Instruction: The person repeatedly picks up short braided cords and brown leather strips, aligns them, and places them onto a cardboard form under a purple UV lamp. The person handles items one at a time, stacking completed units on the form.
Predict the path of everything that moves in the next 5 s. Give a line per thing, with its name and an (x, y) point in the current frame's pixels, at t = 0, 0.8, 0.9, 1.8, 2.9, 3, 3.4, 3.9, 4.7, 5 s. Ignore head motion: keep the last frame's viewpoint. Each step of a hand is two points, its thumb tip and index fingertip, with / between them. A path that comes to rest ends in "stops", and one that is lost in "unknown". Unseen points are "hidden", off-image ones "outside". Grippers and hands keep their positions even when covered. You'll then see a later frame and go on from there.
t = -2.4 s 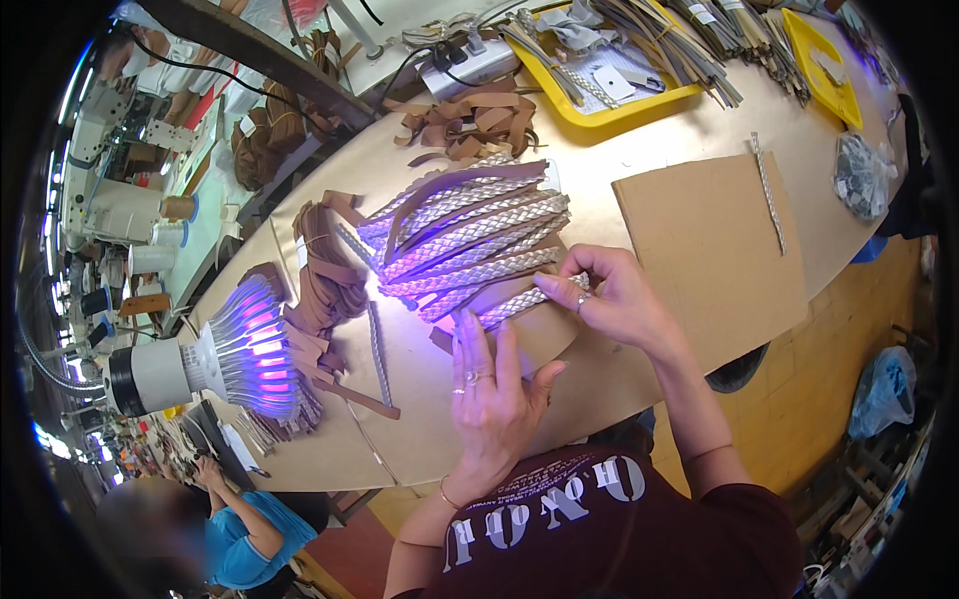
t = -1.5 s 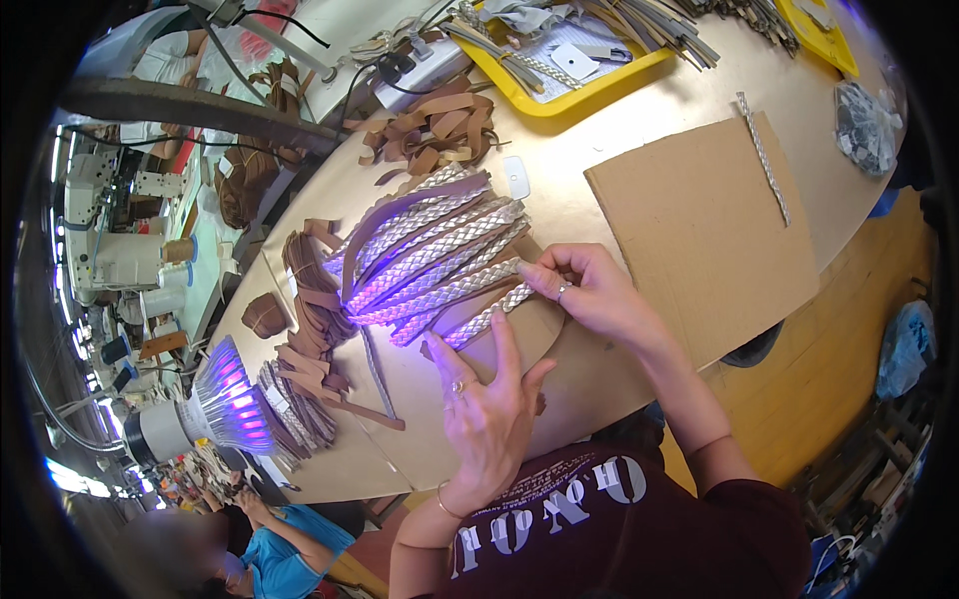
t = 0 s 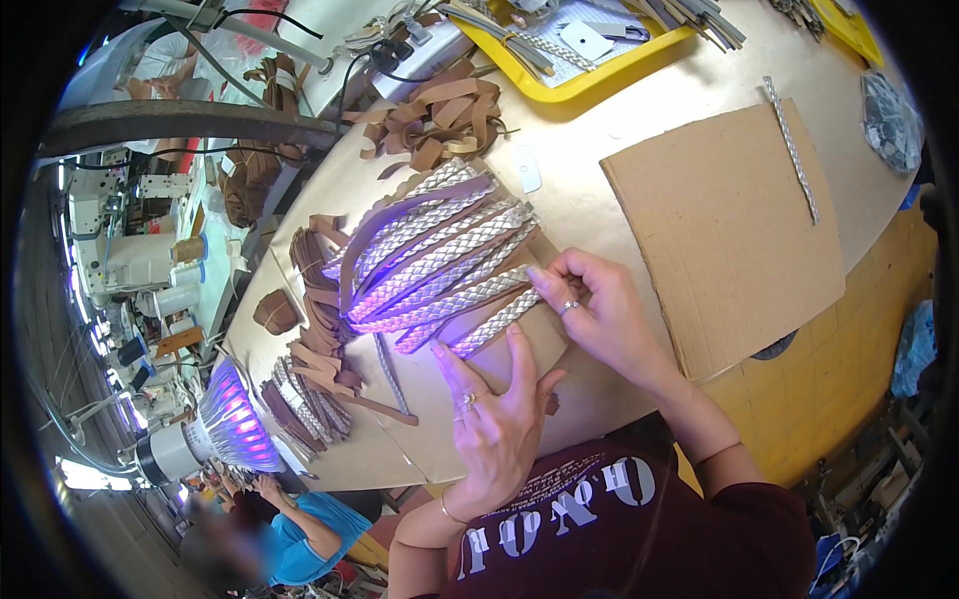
silver braided cord with brown backing: (498, 322) (495, 324) (495, 321) (525, 324) hidden hidden hidden hidden hidden hidden
brown leather strip: hidden hidden hidden hidden (477, 383) (495, 365) (515, 377) (448, 436) (477, 453) (468, 488)
brown leather strip: hidden hidden hidden hidden (489, 372) (505, 355) (527, 367) (460, 427) (491, 444) (463, 409)
left hand: (554, 369)/(510, 326) (559, 366)/(512, 323) (558, 366)/(511, 324) (555, 391)/(501, 347) outside outside (456, 386)/(456, 363) (436, 405)/(455, 393) (472, 410)/(492, 407) (428, 379)/(432, 375)
right hand: (536, 278)/(551, 294) (524, 280)/(550, 287) (527, 277)/(553, 283) (585, 275)/(583, 301) (533, 399)/(534, 383) (540, 381)/(546, 360) (559, 396)/(562, 392) (538, 428)/(539, 410) (508, 419)/(496, 422) (531, 494)/(527, 489)

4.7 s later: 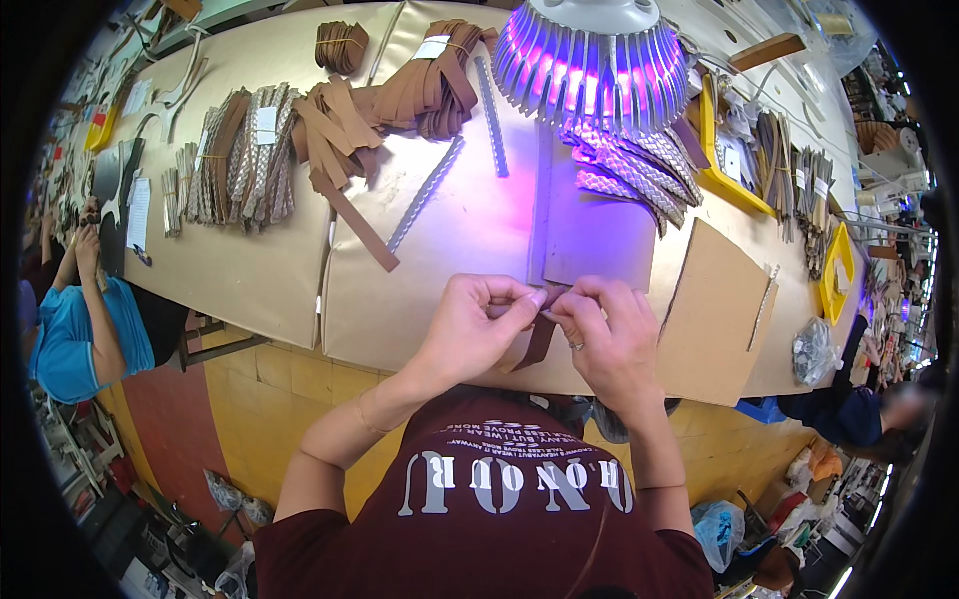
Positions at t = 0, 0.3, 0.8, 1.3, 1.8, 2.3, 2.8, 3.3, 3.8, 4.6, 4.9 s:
silver braided cord with gray backing: (426, 192) (426, 192) (426, 192) (426, 192) (451, 183) (571, 331) (561, 322) stops
brown leather strip: (541, 329) (533, 360) (673, 336) (620, 251) stops
brown leather strip: (538, 332) (466, 289) (442, 289) stops
left hand: (535, 289)/(544, 300) (439, 238)/(439, 237) (610, 342)/(630, 316) (573, 240)/(564, 222) (459, 192)/(452, 177) (538, 348)/(555, 328) (566, 392)/(586, 344) (578, 402)/(596, 349) (585, 401)/(602, 351) (582, 400)/(595, 352) unknown
right hand: (559, 319)/(566, 312) (590, 395)/(605, 383) (723, 325)/(755, 301) (689, 264)/(693, 257) (672, 281)/(688, 270) (603, 335)/(606, 324) (618, 353)/(627, 349) stops

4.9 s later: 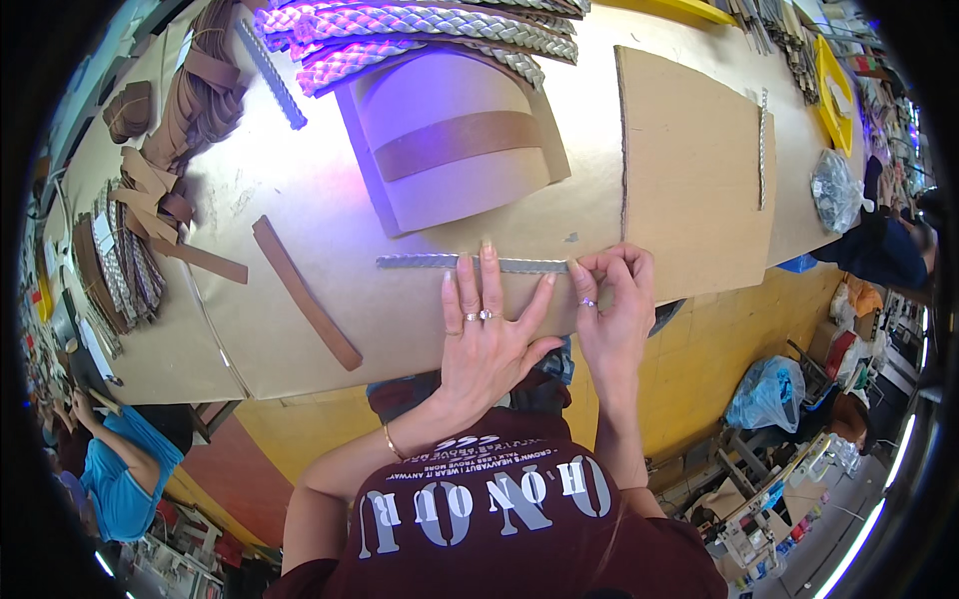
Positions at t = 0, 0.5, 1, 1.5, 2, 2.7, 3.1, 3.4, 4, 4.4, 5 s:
silver braided cord with gray backing: (474, 264) (478, 265) (479, 264) (474, 264) (474, 263) (465, 267) (488, 258) (484, 267) (500, 276) (495, 265) (492, 261)
right hand: (577, 265)/(587, 267) (568, 281)/(578, 273) (578, 274)/(589, 267) (562, 277)/(574, 271) (568, 277)/(564, 273) (490, 302)/(517, 292) (540, 276)/(550, 262) (530, 281)/(543, 272) (418, 328)/(439, 322) (528, 283)/(556, 302) (517, 261)/(554, 283)

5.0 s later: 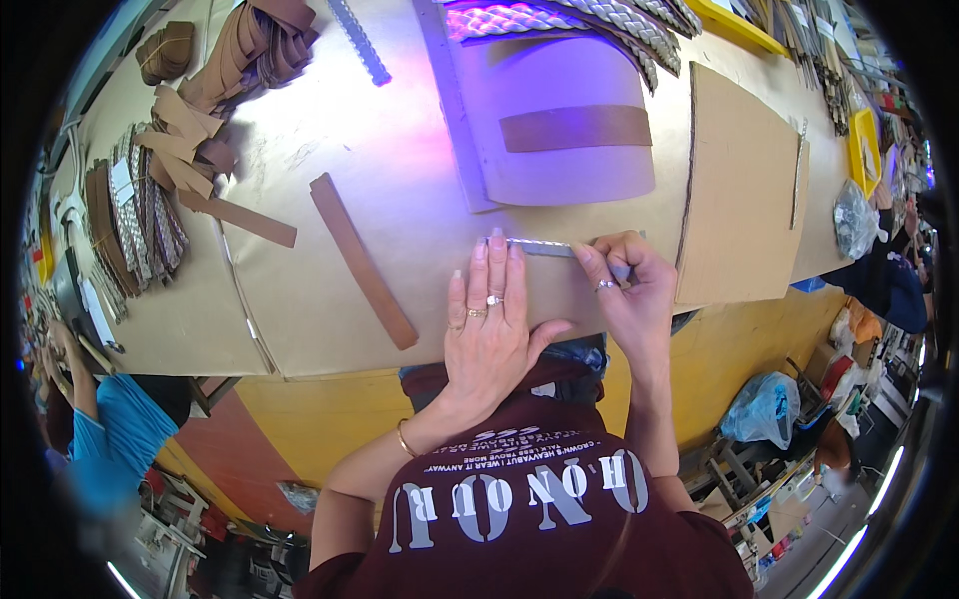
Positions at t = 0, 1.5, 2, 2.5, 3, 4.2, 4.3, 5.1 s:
left hand: (563, 324)/(508, 248) (558, 323)/(544, 256) (581, 322)/(568, 250) (585, 327)/(575, 253) (592, 323)/(598, 262) (588, 324)/(595, 258) (591, 323)/(596, 258) (587, 322)/(603, 252)
right hand: (581, 251)/(616, 276) (602, 268)/(615, 275) (602, 262)/(617, 258) (626, 266)/(642, 250) (630, 265)/(650, 256) (637, 258)/(661, 259) (639, 257)/(665, 252) (636, 292)/(642, 248)

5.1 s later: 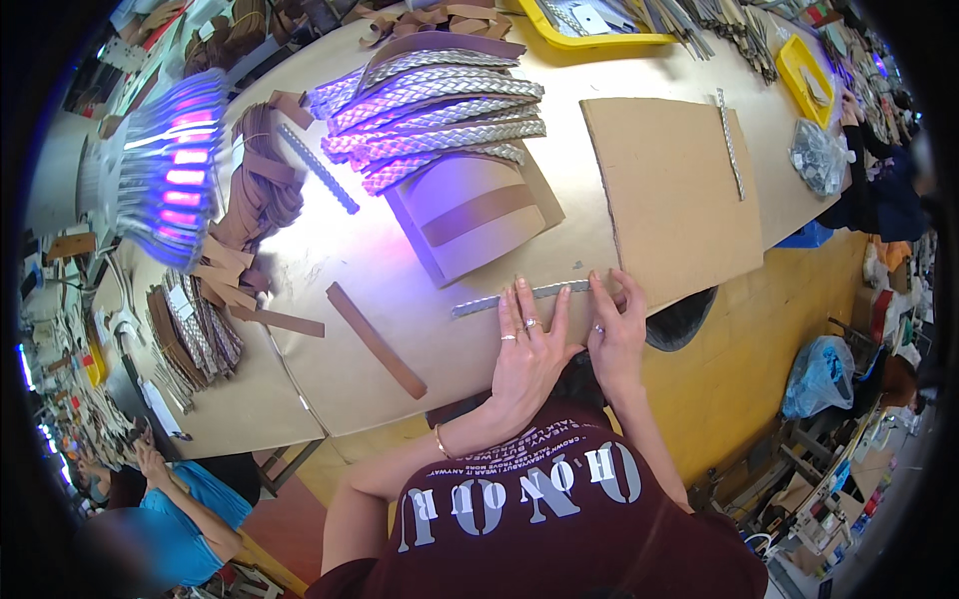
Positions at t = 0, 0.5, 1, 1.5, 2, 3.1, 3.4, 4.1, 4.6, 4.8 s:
silver braided cord with gray backing: (524, 294) (528, 291) (525, 293) (525, 294) (529, 293) (528, 320) (509, 329) (440, 201) (496, 212) (500, 216)
right hand: (605, 311)/(594, 274) (606, 286)/(611, 281) (599, 294)/(604, 292) (604, 287)/(610, 285) (606, 284)/(615, 285) (635, 253)/(635, 245) (639, 249)/(636, 230) (456, 195)/(474, 193) (491, 208)/(513, 203) (487, 209)/(492, 184)

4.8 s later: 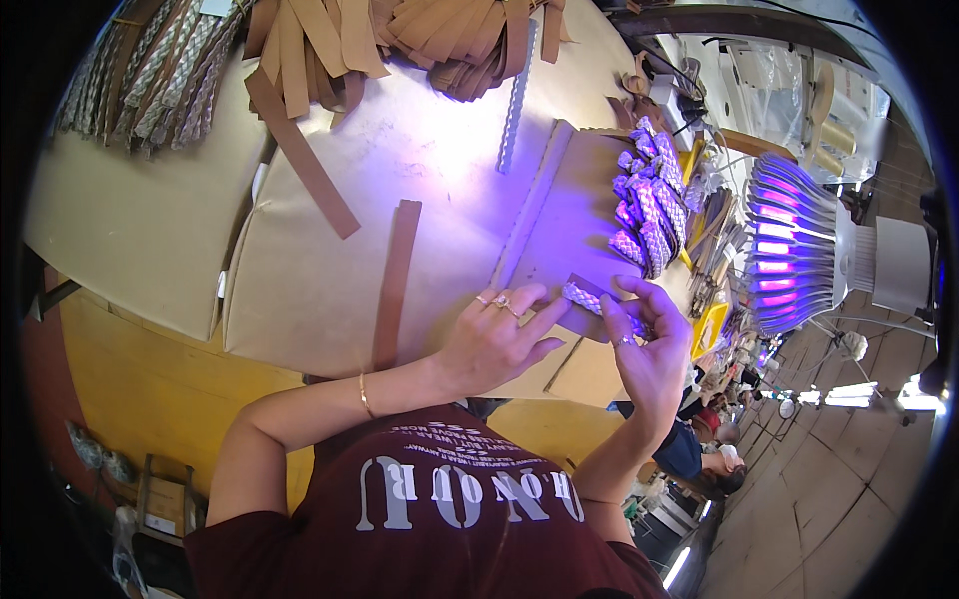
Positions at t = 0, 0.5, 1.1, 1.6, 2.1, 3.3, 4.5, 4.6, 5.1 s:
silver braided cord with gray backing: (602, 307) (602, 300) (600, 300) (600, 299) (605, 305) (588, 292) (578, 292) stops
left hand: (554, 343)/(565, 299) (555, 347)/(563, 299) (558, 350)/(563, 300) (558, 351)/(564, 298) (556, 347)/(567, 284) (546, 355)/(584, 294) (539, 355)/(580, 298) (537, 355)/(575, 290) (536, 356)/(572, 290)
right hand: (608, 301)/(620, 288) (606, 299)/(634, 301) (605, 298)/(635, 305) (601, 299)/(636, 304) (606, 300)/(633, 301) (611, 295)/(611, 301) (597, 289)/(587, 295) (606, 283)/(594, 290) (601, 294)/(586, 307)

